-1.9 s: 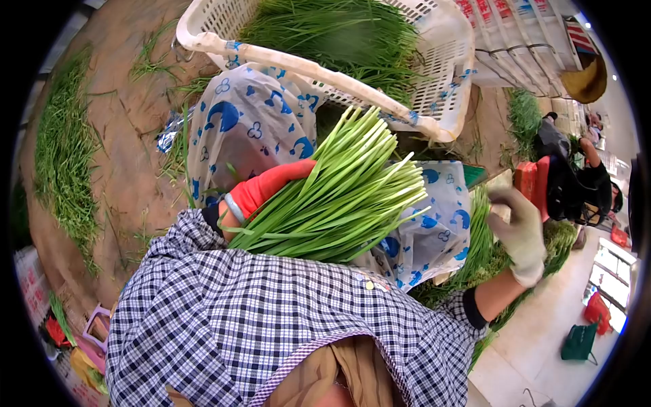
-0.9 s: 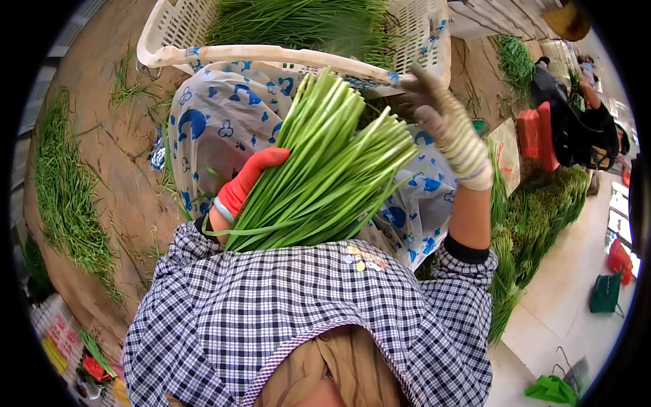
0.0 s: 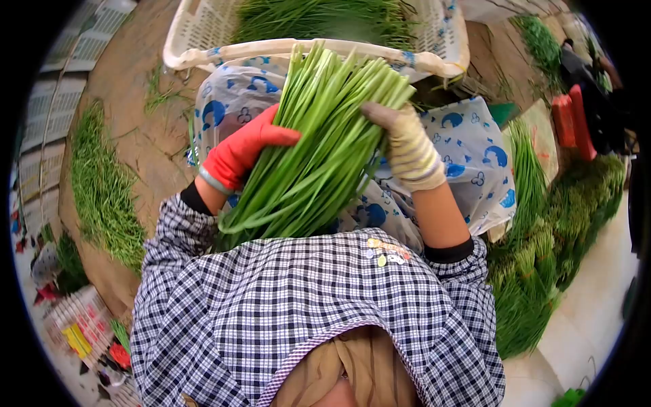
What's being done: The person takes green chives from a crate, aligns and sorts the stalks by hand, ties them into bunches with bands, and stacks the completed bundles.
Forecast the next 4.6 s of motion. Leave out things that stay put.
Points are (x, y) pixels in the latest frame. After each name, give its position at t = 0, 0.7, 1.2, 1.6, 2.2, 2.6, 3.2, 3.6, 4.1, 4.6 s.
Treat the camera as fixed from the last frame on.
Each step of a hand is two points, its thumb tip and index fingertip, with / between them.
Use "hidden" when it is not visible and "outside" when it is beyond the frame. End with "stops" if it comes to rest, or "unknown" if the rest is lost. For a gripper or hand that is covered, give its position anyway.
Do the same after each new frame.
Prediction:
large bunch of green chives: (310, 148) (287, 139) (278, 143) (271, 148) (287, 148) (356, 154) (330, 144) (291, 147) (360, 130) (466, 61)
left hand: (290, 123)/(310, 102) (283, 90)/(300, 83) (294, 98)/(298, 71) (282, 83)/(297, 78) (293, 101)/(322, 103) (343, 95)/(372, 120) (356, 110)/(366, 118) (336, 83)/(351, 101) (261, 138)/(284, 112) (241, 60)/(257, 41)
right hand: (369, 108)/(357, 93) (387, 75)/(351, 65) (343, 65)/(336, 39) (352, 58)/(334, 49) (356, 71)/(350, 49) (433, 103)/(408, 70) (412, 101)/(394, 90) (354, 75)/(333, 27) (510, 84)/(491, 64) (595, 132)/(595, 116)

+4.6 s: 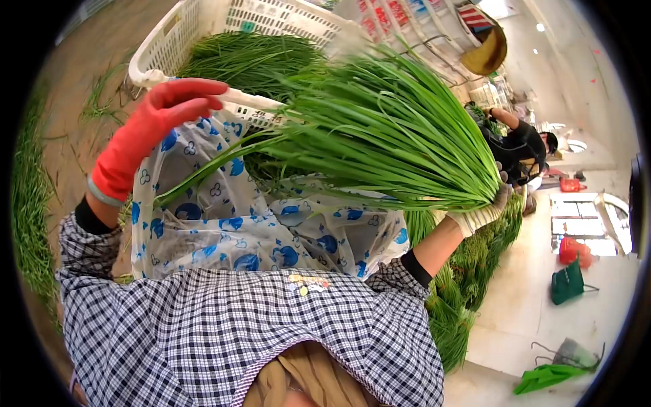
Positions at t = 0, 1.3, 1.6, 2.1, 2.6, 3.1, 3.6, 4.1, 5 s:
large bunch of green chives: (392, 137) (401, 120) (409, 113) (386, 104) (353, 119) (435, 121) (461, 140) (405, 140) (396, 125)
yellow-tipped chive leaf: hidden (344, 60) (377, 100) (334, 132) hidden hidden hidden hidden hidden
single green chive stalk: hidden hidden hidden hidden hidden hidden (287, 89) (282, 6) hidden
left hand: (205, 104)/(225, 87) (381, 134)/(412, 115) (354, 70)/(380, 72) (357, 122)/(349, 62) outside (272, 149)/(273, 102) (228, 89)/(248, 77) outside (274, 3)/outside
right hand: (503, 188)/(504, 176) (468, 140)/(484, 142) (461, 128)/(478, 134) (446, 123)/(466, 129) (471, 143)/(478, 140) (540, 183)/(547, 173) (552, 228)/(559, 216) (498, 137)/(510, 120) (530, 128)/(529, 117)

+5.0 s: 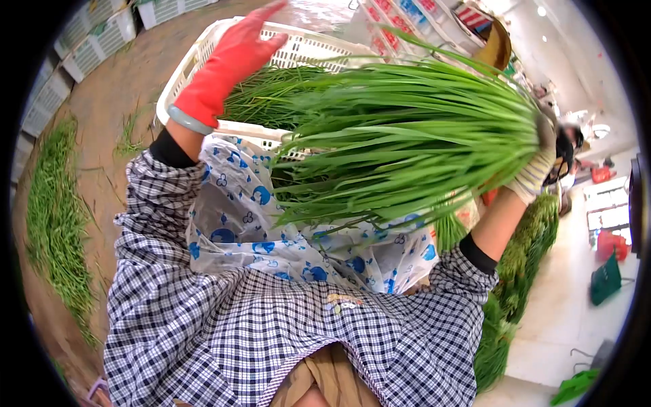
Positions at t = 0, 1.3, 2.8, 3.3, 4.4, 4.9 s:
large bunch of green chives: (417, 137) (313, 144) (311, 147) (303, 151) (309, 154) (308, 148)
chive stalk with yellowed leaf: hidden hidden (346, 166) (348, 169) (370, 179) (366, 180)
left hand: (286, 36)/(285, 2) (286, 197)/(298, 207) (292, 196)/(294, 187) (298, 196)/(317, 193) (295, 191)/(322, 192) (293, 190)/(320, 192)
right hand: (542, 115)/(539, 104) (288, 255)/(272, 241) (343, 184)/(331, 177) (351, 179)/(330, 178) (366, 199)/(361, 197) (361, 203)/(357, 200)

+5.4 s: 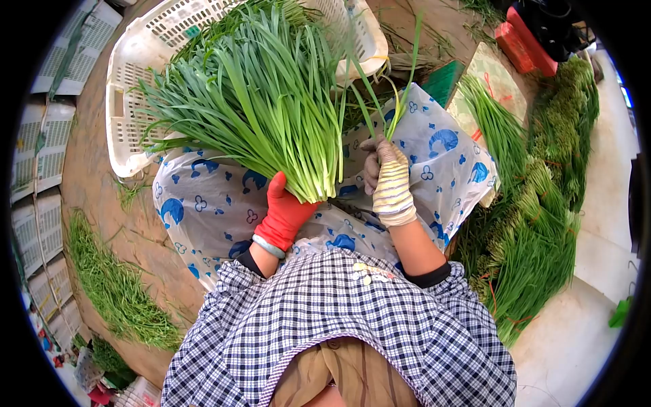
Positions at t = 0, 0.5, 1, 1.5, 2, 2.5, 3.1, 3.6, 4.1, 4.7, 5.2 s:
large bunch of green chives: (270, 112) (271, 113) (266, 113) (261, 113) (260, 109) (257, 114) (252, 115) (242, 118) (250, 117) (249, 114) (245, 112)
left hand: (274, 176)/(308, 151) (273, 175)/(311, 150) (282, 175)/(316, 155) (284, 171)/(329, 147) (294, 177)/(325, 156) (300, 191)/(277, 168) (266, 180)/(289, 160) (293, 185)/(306, 167) (314, 190)/(310, 169) (313, 187)/(309, 169) (313, 192)/(307, 171)
right hand: (380, 139)/(364, 145) (360, 142)/(363, 140) (331, 161)/(339, 165) (344, 170)/(350, 171) (327, 150)/(350, 119) (312, 148)/(331, 119) (297, 164)/(330, 128) (236, 115)/(223, 110) (242, 110)/(227, 102) (249, 108)/(233, 93) (247, 102)/(247, 96)

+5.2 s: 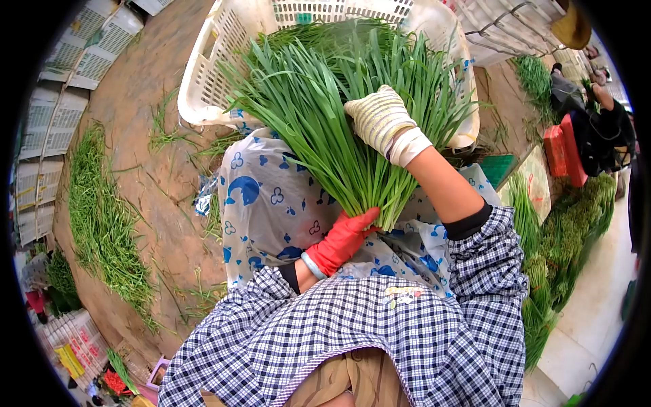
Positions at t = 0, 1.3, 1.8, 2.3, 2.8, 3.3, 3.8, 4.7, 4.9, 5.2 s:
large bunch of green chives: (346, 127) (347, 128) (349, 132) (359, 128) (354, 131) (362, 123) (364, 119) (398, 129) (438, 129) (604, 127)
thin wilted chive leaf: hidden hidden (437, 136) (488, 66) hidden hidden hidden hidden hidden hidden
left hand: (379, 225)/(377, 204) (369, 204)/(377, 194) (364, 197)/(376, 192) (367, 223)/(365, 186) (353, 194)/(377, 191) (356, 225)/(369, 210) (357, 231)/(368, 207) (354, 207)/(368, 202) (381, 172)/(397, 172) (582, 158)/(572, 144)
right hand: (358, 121)/(358, 115) (401, 115)/(403, 105) (434, 129)/(438, 124) (505, 86)/(502, 73) (408, 130)/(359, 78) (365, 213)/(330, 206) (362, 225)/(327, 198) (375, 206)/(361, 192) (410, 215)/(432, 184) (516, 242)/(577, 212)

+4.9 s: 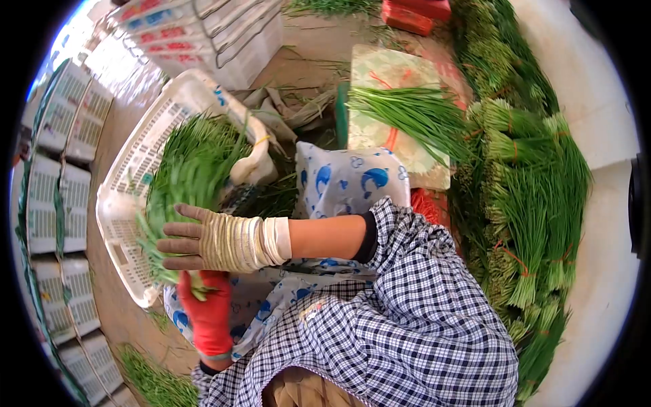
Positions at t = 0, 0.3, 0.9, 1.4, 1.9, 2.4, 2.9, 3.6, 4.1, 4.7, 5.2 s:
large bunch of green chives: (188, 203) (162, 47) (430, 88) (415, 81) (416, 84) (408, 86) (388, 94) (387, 93) (365, 92) (255, 127) hidden
left hand: (180, 269)/(193, 255) (173, 108)/(192, 92) (374, 80)/(403, 67) (348, 93)/(373, 63) (367, 105)/(376, 62) (362, 110)/(372, 68) (363, 107)/(370, 67) (361, 109)/(370, 75) (359, 103)/(360, 65) (160, 160)/(149, 143) (160, 197)/(150, 181)
right hand: (216, 272)/(174, 263) (268, 213)/(244, 116) (382, 133)/(409, 85) (389, 112)/(396, 76) (380, 110)/(379, 70) (371, 115)/(376, 69) (373, 70)/(386, 72) (380, 88)/(387, 67) (378, 117)/(375, 74) (235, 102)/(207, 75) (206, 124)/(184, 114)

